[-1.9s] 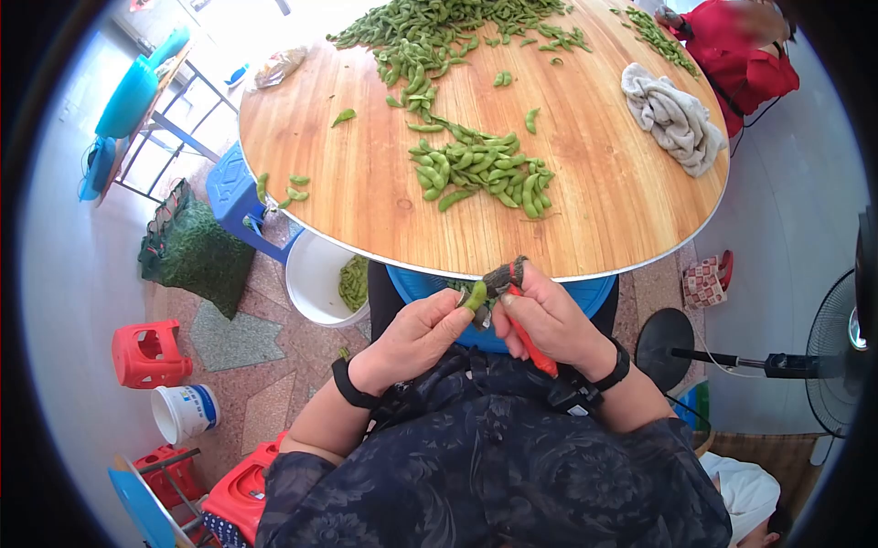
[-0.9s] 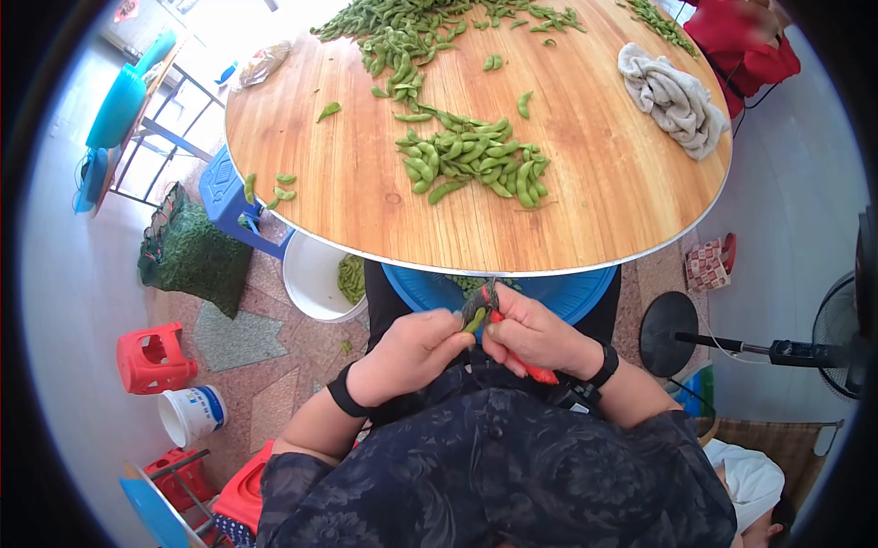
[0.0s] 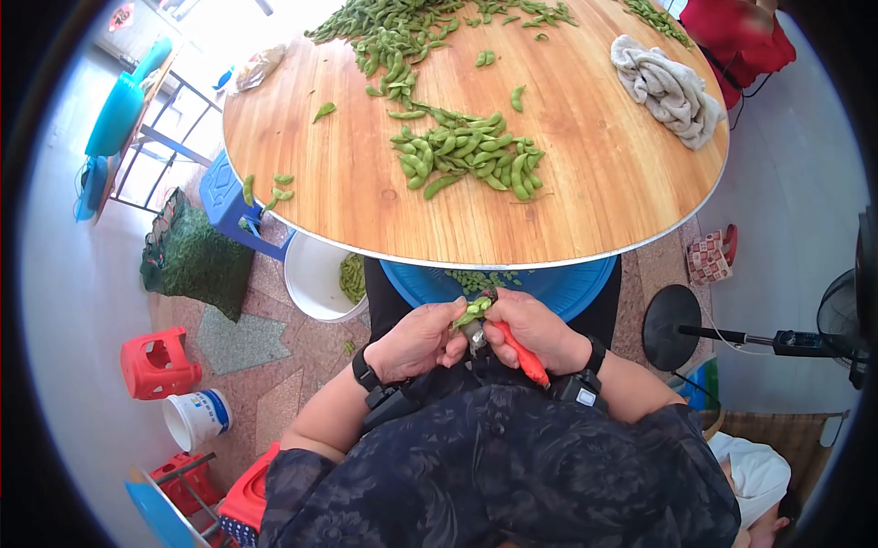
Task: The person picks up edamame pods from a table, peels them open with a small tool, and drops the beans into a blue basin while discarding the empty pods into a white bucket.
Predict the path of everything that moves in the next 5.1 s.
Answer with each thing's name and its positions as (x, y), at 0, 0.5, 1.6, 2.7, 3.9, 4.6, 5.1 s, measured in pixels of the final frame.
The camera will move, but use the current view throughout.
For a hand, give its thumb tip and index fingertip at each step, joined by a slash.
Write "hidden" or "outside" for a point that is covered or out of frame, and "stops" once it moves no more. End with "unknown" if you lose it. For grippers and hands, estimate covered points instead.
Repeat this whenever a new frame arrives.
small red-handled knife: (521, 352) (524, 317) (550, 312) (450, 292) hidden hidden (499, 290)
green edamame pod: (473, 311) (483, 304) (493, 281) hidden hidden hidden hidden
green edamame pod: hidden hidden hidden hidden hidden (453, 230) (461, 287)
left hand: (461, 300)/(472, 327) (484, 309)/(470, 329) (488, 284)/(505, 271) (295, 317)/(378, 287) (425, 278)/(447, 269) (460, 242)/(489, 234) (461, 301)/(475, 307)
right hand: (488, 310)/(487, 317) (495, 301)/(489, 287) (510, 279)/(506, 268) (424, 307)/(434, 287) (532, 157)/(532, 145) (481, 270)/(483, 248) (495, 295)/(490, 294)

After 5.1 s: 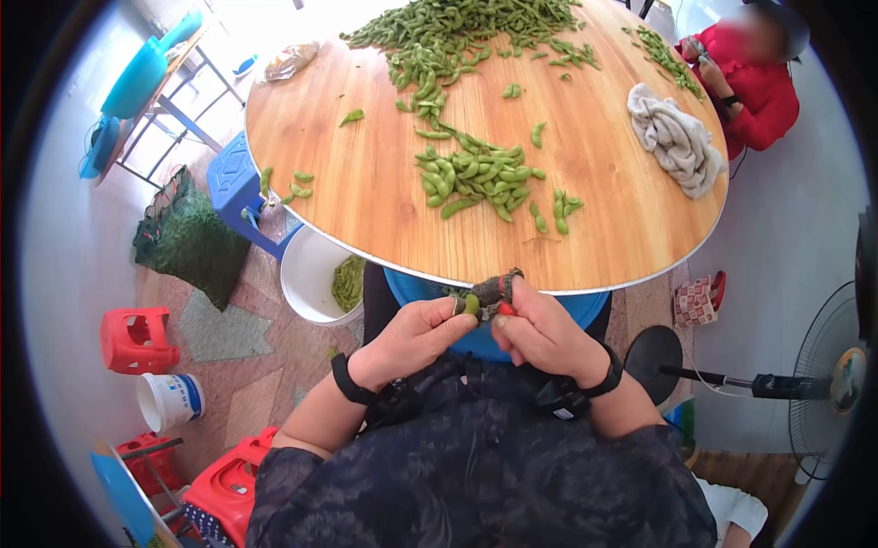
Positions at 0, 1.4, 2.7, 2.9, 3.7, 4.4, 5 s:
small red-handled knife: (506, 311) (518, 373) (521, 343) (508, 308) (524, 318) (569, 255) (606, 197)
green edamame pod: (471, 304) (478, 331) (482, 315) (483, 312) (495, 316) hidden hidden
left hand: (469, 317)/(480, 324) (472, 342)/(443, 347) (478, 315)/(467, 332) (478, 317)/(466, 327) (484, 313)/(491, 304) (359, 307)/(366, 293) (480, 318)/(486, 316)
right hand: (502, 315)/(496, 313) (493, 337)/(487, 336) (490, 319)/(489, 310) (496, 305)/(498, 292) (507, 318)/(515, 316) (589, 210)/(592, 193) (597, 194)/(600, 186)

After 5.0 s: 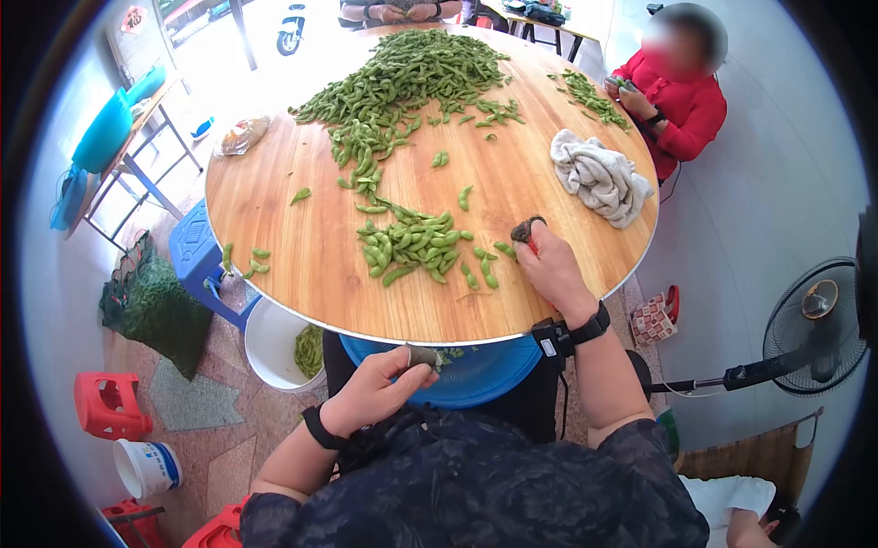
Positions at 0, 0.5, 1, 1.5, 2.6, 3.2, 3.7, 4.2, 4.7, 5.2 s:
small red-handled knife: (530, 247) (516, 244) (477, 371) (456, 366) (456, 411) hidden hidden (505, 305) (487, 341) (469, 375)
green edamame pod: (505, 249) (505, 244) (433, 336) (432, 363) (420, 367) (428, 369) hidden hidden hidden hidden
green edamame pod: (488, 275) (488, 275) (488, 275) (488, 275) (488, 275) (488, 275) (488, 275) (464, 324) (438, 372) (425, 378)
left hand: (424, 370)/(431, 368) (443, 366)/(450, 366) (434, 354)/(436, 363) (432, 380)/(418, 390) (406, 360)/(409, 383) (422, 366)/(416, 385) (285, 358)/(273, 348) (384, 370)/(378, 370) (430, 383)/(417, 398) (410, 395)/(397, 399)
right hand: (521, 246)/(524, 237) (509, 250)/(508, 233) (459, 327)/(453, 315) (448, 367)/(453, 369) (427, 372)/(424, 371) (440, 354)/(439, 349) (485, 332)/(494, 322) (490, 312)/(489, 283) (447, 382)/(449, 364) (427, 385)/(423, 374)

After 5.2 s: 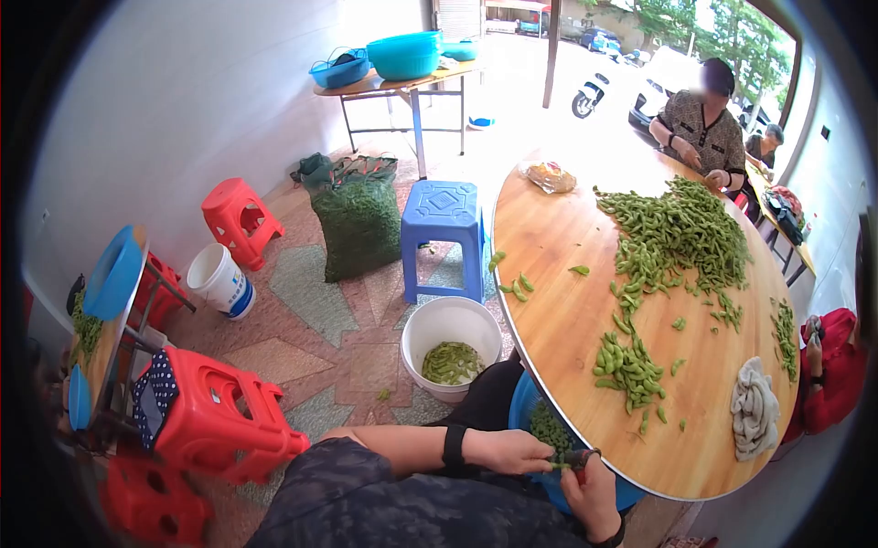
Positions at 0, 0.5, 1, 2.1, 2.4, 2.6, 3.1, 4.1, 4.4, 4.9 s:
small red-handled knife: (596, 484) (564, 494) (564, 502) (560, 497) (564, 496) (566, 496) (571, 500) (570, 492) (571, 499) (562, 491)
left hand: (551, 467)/(534, 462) (558, 454)/(542, 464) (547, 466)/(528, 464) (555, 457)/(543, 465) (559, 453)/(559, 465) (567, 447)/(564, 444) (571, 459)/(549, 470) (569, 458)/(568, 456) (560, 464)/(549, 457) (572, 452)/(568, 447)
right hand: (569, 470)/(574, 461) (570, 464)/(561, 463) (567, 472)/(560, 472) (565, 465)/(560, 461) (570, 462)/(562, 462) (574, 462)/(566, 467) (575, 464)/(567, 467) (583, 455)/(578, 457) (573, 463)/(568, 466) (573, 454)/(566, 462)

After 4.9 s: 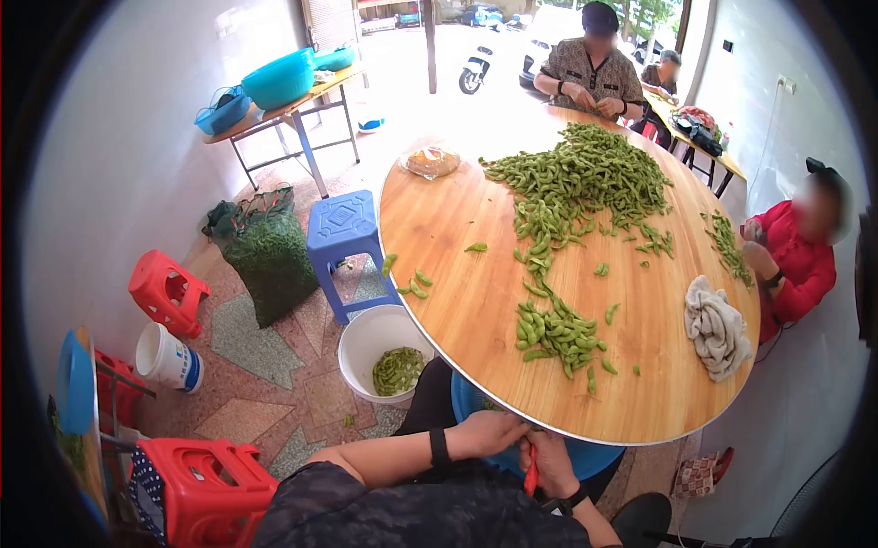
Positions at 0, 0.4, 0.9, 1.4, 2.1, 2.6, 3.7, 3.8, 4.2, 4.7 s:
small red-handled knife: (531, 470) (535, 470) hidden hidden hidden (577, 447) (546, 444) (546, 445) (538, 451) (569, 442)
green edamame pod: (608, 366) (608, 366) (608, 366) (608, 366) (607, 364) (548, 413) (520, 440) (521, 441) (523, 445) (530, 427)
left hand: (526, 430)/(523, 424) (520, 426)/(516, 441) (523, 437)/(511, 444) (517, 439)/(508, 445) (369, 371)/(372, 364) (534, 424)/(545, 414) (516, 448)/(499, 450) (520, 448)/(500, 446) (523, 448)/(517, 455) (535, 433)/(527, 439)
right hand: (529, 432)/(525, 441) (533, 425)/(528, 440) (530, 437)/(532, 432) (538, 429)/(539, 418) (619, 373)/(625, 365) (565, 411)/(572, 384) (541, 447)/(542, 447) (543, 447)/(542, 446) (535, 451)/(531, 441) (560, 445)/(561, 430)

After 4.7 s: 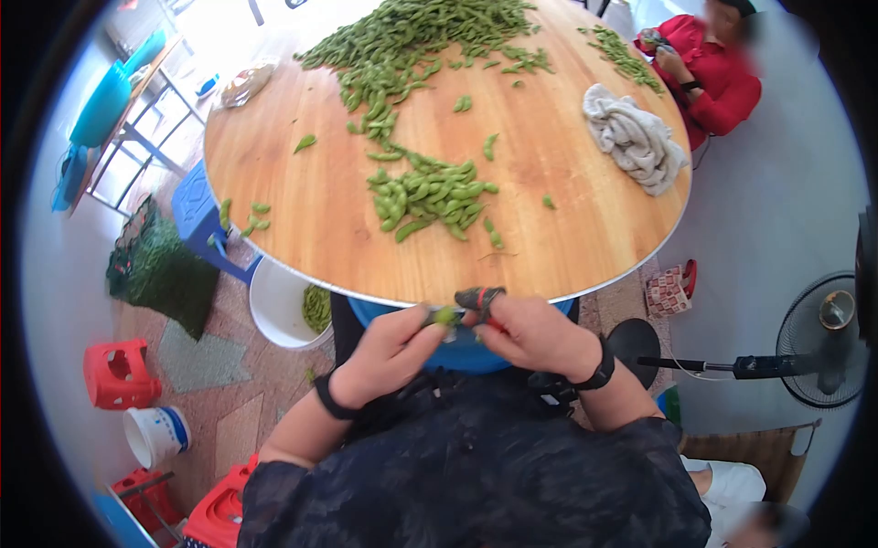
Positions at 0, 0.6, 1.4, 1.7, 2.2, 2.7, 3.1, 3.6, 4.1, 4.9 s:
small red-handled knife: (491, 325) (552, 208) (505, 253) (479, 277) (460, 310) (456, 330) (462, 336) (473, 334) (484, 332) (484, 334)
green edamame pod: (494, 234) (494, 234) (488, 226) (445, 270) (427, 312) (441, 336) (439, 336) (439, 339) (458, 345) (434, 351)
left hand: (441, 331)/(436, 340) (291, 320)/(292, 312) (276, 315)/(251, 292) (391, 321)/(400, 290) (422, 327)/(429, 332) (436, 344)/(418, 349) (432, 348)/(410, 354) (428, 332)/(432, 347) (452, 348)/(463, 355) (430, 362)/(421, 362)
right hand: (481, 332)/(474, 314) (539, 209)/(543, 194) (495, 225)/(501, 209) (446, 259)/(445, 224) (453, 311)/(448, 296) (452, 337)/(458, 325) (459, 344)/(463, 331) (454, 346)/(447, 333) (465, 338)/(466, 332) (470, 340)/(468, 320)

